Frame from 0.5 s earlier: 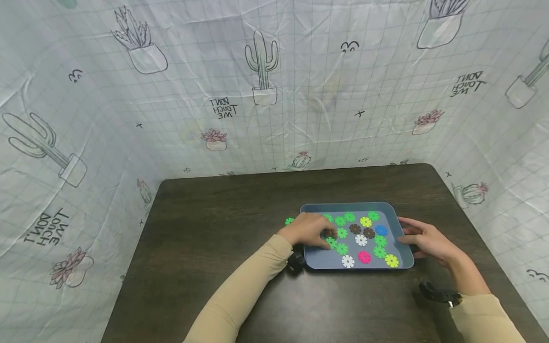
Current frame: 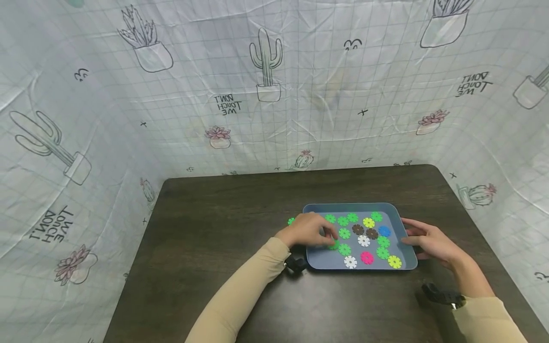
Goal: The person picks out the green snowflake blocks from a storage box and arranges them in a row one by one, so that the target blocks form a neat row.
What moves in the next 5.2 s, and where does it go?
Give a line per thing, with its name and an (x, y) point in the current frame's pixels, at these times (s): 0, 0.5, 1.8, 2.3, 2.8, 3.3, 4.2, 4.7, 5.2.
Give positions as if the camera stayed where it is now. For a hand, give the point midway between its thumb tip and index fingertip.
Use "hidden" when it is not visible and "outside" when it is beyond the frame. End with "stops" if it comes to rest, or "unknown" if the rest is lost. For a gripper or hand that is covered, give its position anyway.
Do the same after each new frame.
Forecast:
green snowflake block: (335, 244) (303, 219) (278, 221) stops
left hand: (344, 240) (311, 216) (288, 217) (309, 218) (342, 227) (356, 245) (355, 250) (354, 248) (357, 235)

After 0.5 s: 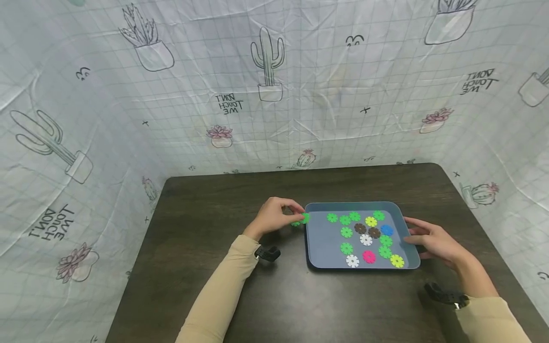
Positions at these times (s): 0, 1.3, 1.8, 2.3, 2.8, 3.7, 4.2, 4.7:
green snowflake block: (305, 218) (280, 220) stops
left hand: (313, 215) (289, 216) (311, 217) (345, 227) (358, 244) (358, 250) (356, 247) (359, 234)

